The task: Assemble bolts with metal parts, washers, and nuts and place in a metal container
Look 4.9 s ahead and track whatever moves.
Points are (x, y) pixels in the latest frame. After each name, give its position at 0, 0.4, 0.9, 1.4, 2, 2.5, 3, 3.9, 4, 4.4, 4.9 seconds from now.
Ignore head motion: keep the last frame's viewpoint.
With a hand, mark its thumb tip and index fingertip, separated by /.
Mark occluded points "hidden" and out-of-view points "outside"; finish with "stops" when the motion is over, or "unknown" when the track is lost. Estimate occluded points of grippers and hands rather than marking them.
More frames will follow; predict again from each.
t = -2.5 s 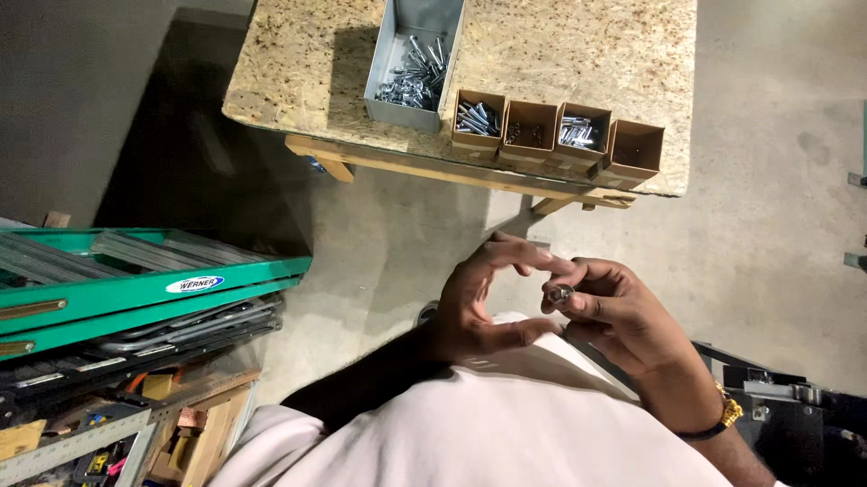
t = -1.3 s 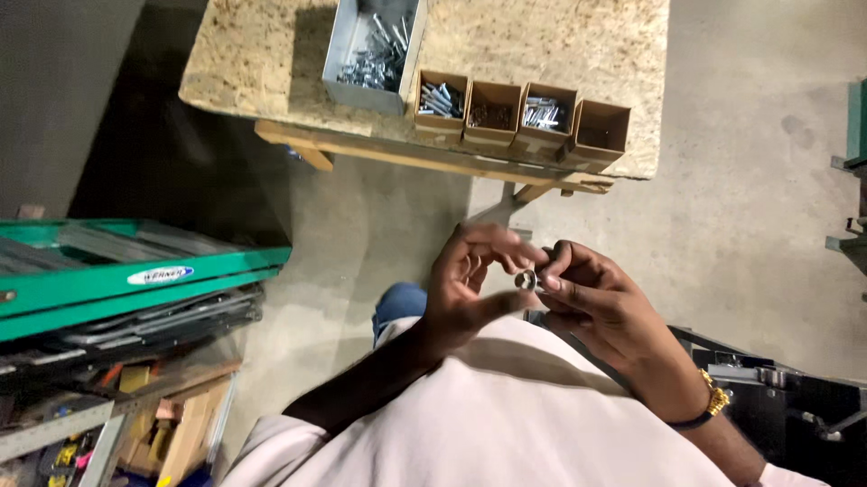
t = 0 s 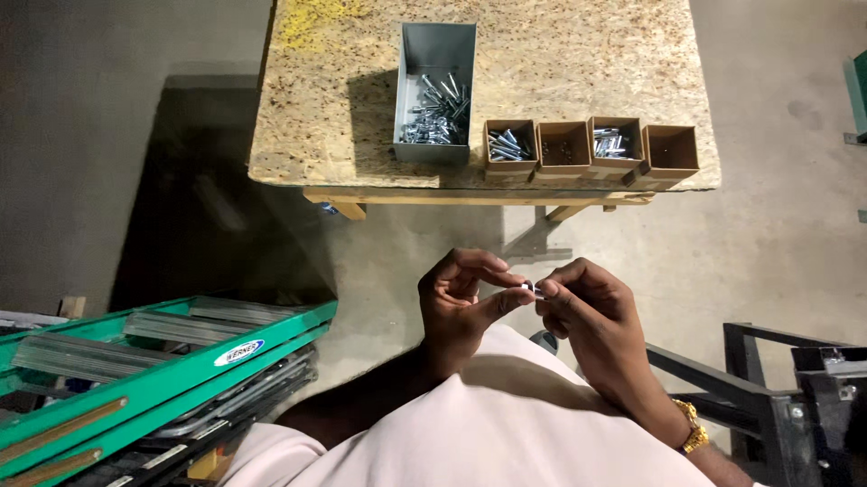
anchor bolt with washer and nut: (534, 289) (500, 277) (471, 176) hidden hidden hidden hidden hidden hidden hidden hidden
silver threaded bolt: hidden hidden hidden hidden hidden (645, 213) (707, 265) (826, 367) (830, 367) (754, 333) (671, 306)
silver metal sleeve: hidden hidden hidden hidden hidden hidden hidden hidden hidden (666, 228) (571, 279)
left hand: (533, 296)/(506, 270) (507, 292)/(494, 263) (456, 170)/(454, 171) (425, 132)/(418, 128) (506, 158)/(509, 150) (628, 258)/(630, 246) (668, 256)/(658, 253) (596, 147)/(602, 131) (598, 143)/(608, 128) (669, 250)/(671, 231) (588, 298)/(570, 269)
right hand: (546, 285)/(544, 292) (515, 279)/(513, 285) (553, 269)/(558, 243) (642, 282)/(631, 274) (689, 281)/(669, 280) (711, 267)/(655, 257) (713, 281)/(691, 278) (845, 386)/(827, 387) (848, 380)/(830, 395) (778, 346)/(756, 358) (695, 314)/(673, 322)

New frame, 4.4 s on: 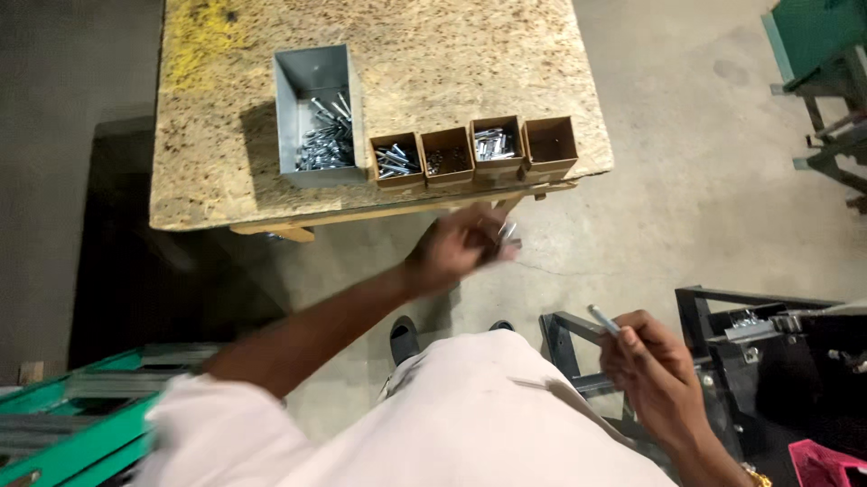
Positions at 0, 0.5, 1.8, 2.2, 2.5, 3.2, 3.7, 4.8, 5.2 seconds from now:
silver threaded bolt: (606, 322) (517, 310) (492, 297) (608, 312) (669, 339) (702, 340) (687, 315) (522, 285) (549, 303)
silver metal sleeve: (505, 233) (388, 306) (492, 298) (607, 316) (670, 343) (704, 345) (688, 319) hidden hidden
flat metal washer: hidden hidden hidden hidden hidden hidden hidden (503, 285) (551, 301)
left hand: (511, 255)/(510, 235) (405, 323)/(387, 296) (483, 325)/(480, 282) (526, 167)/(523, 169) (541, 154)/(544, 156) (525, 162)/(532, 164) (600, 166)/(603, 164) (488, 303)/(510, 297) (504, 333)/(511, 303)
right hand: (625, 332)/(610, 346) (537, 315)/(522, 325) (496, 271)/(489, 287) (625, 303)/(591, 309) (683, 346)/(646, 340) (718, 345)/(688, 347) (699, 321)/(668, 317) (535, 288)/(520, 297) (568, 304)/(541, 306)

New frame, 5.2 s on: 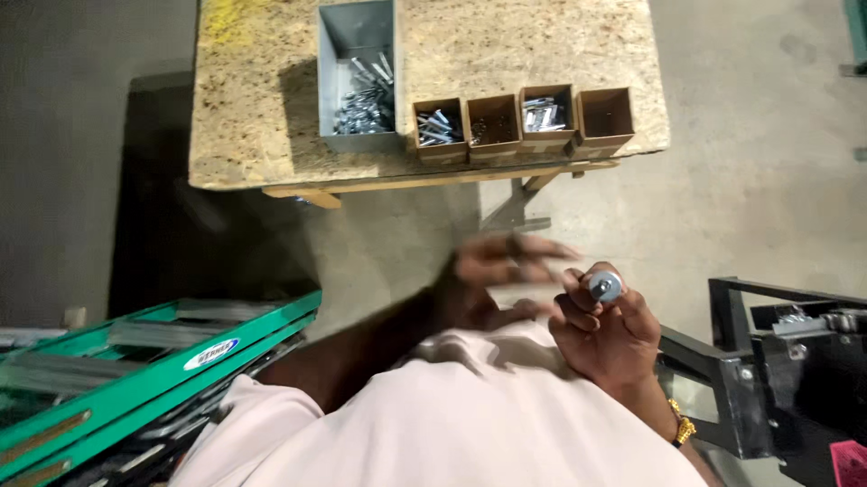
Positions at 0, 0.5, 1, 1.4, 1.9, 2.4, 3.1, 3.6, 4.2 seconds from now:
silver threaded bolt: (603, 287) (677, 323) (730, 337) (709, 321) (586, 268) (500, 276) (483, 272) (476, 275) (483, 247)
flat metal washer: (606, 285) (679, 322) (732, 335) (711, 320) (586, 267) (499, 277) (481, 273) (476, 275) (473, 246)
metal hex nut: hidden hidden hidden hidden (510, 257) (472, 275) (447, 267) (471, 276) (461, 247)
left hand: (561, 315)/(573, 284) (490, 130)/(487, 120) (478, 117)/(485, 123) (486, 125)/(487, 125) (526, 275)/(519, 251) (482, 290)/(474, 270) (447, 283)/(454, 257) (464, 302)/(442, 226) (452, 259)/(438, 224)
right hand: (623, 289)/(594, 289) (695, 331)/(663, 319) (751, 343)/(720, 335) (723, 324)/(713, 330) (605, 257)/(593, 285) (511, 268)/(498, 275) (496, 261)/(480, 272) (494, 266)/(479, 280) (495, 246)/(483, 243)

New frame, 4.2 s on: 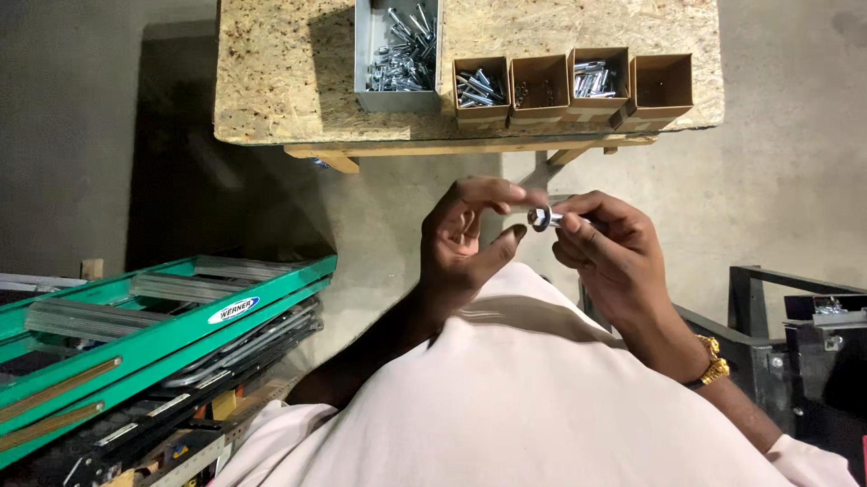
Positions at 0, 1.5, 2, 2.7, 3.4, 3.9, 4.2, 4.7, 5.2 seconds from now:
silver threaded bolt: (553, 219) (545, 211) (543, 217) (525, 232) (472, 135) (410, 84) (408, 84) hidden hidden
silver metal sleeve: (557, 221) (547, 212) (545, 217) (525, 232) (472, 135) hidden hidden hidden hidden
flat metal washer: (542, 218) (536, 211) (527, 215) (507, 229) hidden hidden hidden hidden hidden
metal hex nut: (536, 218) (528, 210) (521, 216) (502, 228) hidden hidden hidden hidden hidden
left hand: (534, 230)/(524, 192) (534, 221)/(509, 186) (526, 230)/(490, 193) (502, 231)/(462, 211) (457, 148)/(450, 137) (399, 84)/(401, 79) (394, 82)/(402, 82) (398, 76)/(393, 76) (485, 88)/(481, 84)
right hand: (567, 219)/(553, 215) (559, 210)/(546, 206) (561, 218)/(538, 215) (542, 237)/(527, 234) (563, 227)/(580, 173) (590, 253)/(598, 215) (597, 267)/(585, 237) (630, 262)/(616, 247) (652, 263)/(642, 242)

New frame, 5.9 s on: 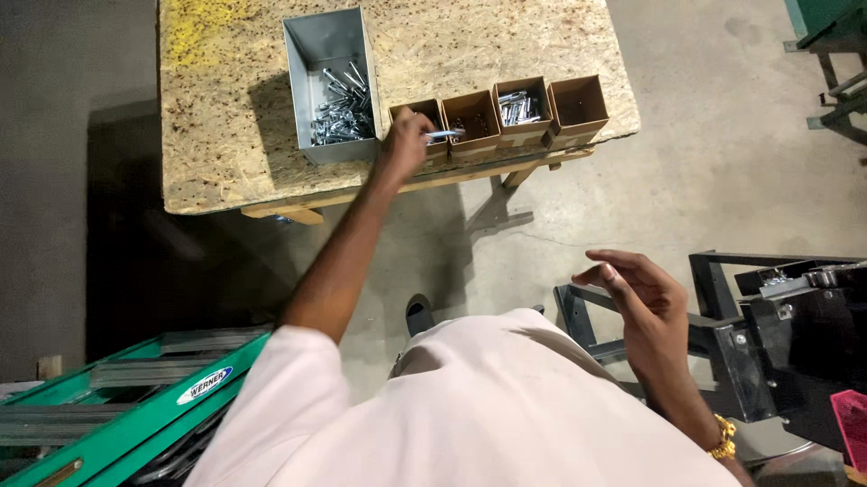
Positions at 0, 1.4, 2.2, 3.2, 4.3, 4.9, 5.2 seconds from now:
silver threaded bolt: (442, 134) (676, 275) (560, 245) (561, 258) (595, 265) (668, 257) (724, 283)
silver metal sleeve: hidden hidden (512, 190) (495, 213) (559, 239) (669, 262) (724, 288)
left hand: (429, 139)/(431, 133) (510, 90)/(517, 87) (498, 165)/(505, 146) (531, 233)/(532, 200) (593, 267)/(597, 252) (653, 206)/(656, 174) (584, 124)/(573, 121)
right hand: (604, 269)/(591, 250) (682, 294)/(652, 300) (580, 264)/(562, 271) (576, 281)/(561, 286) (609, 275)/(598, 280) (688, 259)/(665, 279) (740, 282)/(709, 298)

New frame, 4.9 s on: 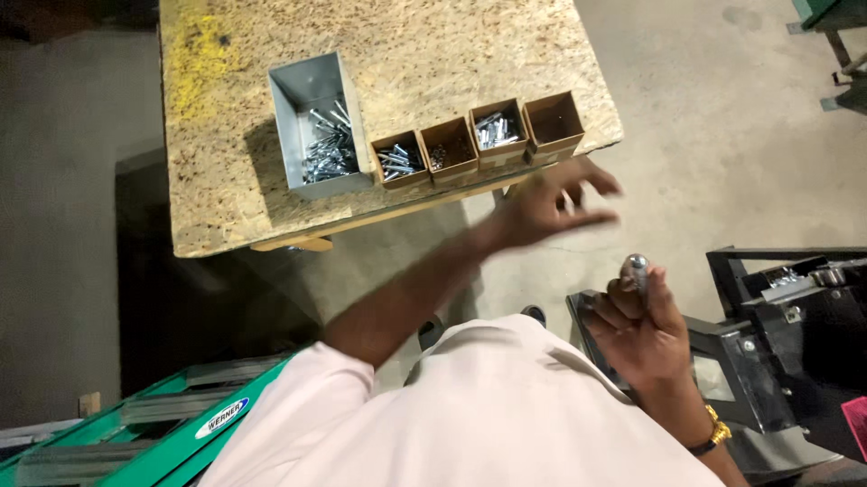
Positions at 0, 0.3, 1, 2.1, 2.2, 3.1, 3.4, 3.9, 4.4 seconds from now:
silver threaded bolt: (638, 269) (696, 293) (780, 291) (585, 249) (590, 256) (658, 291) (658, 291) (670, 293) (541, 277)
silver metal sleeve: (639, 275) (696, 298) (783, 295) hidden hidden hidden hidden hidden hidden
flat metal washer: hidden hidden hidden (585, 249) (590, 255) (659, 290) (660, 289) (671, 292) (540, 276)
left hand: (619, 219)/(621, 187) (566, 133)/(554, 132) (536, 125)/(539, 128) (531, 249)/(530, 227) (493, 177)/(496, 171) (451, 146)/(451, 150) (447, 150)/(450, 154) (451, 152)/(456, 142) (494, 281)/(489, 261)
right hand: (658, 271)/(636, 292) (712, 290)/(681, 309) (806, 293)/(766, 308) (604, 245)/(587, 263) (609, 253)/(590, 271) (676, 287)/(645, 311) (675, 289)/(657, 311) (687, 290)/(664, 316) (563, 265)/(547, 283)

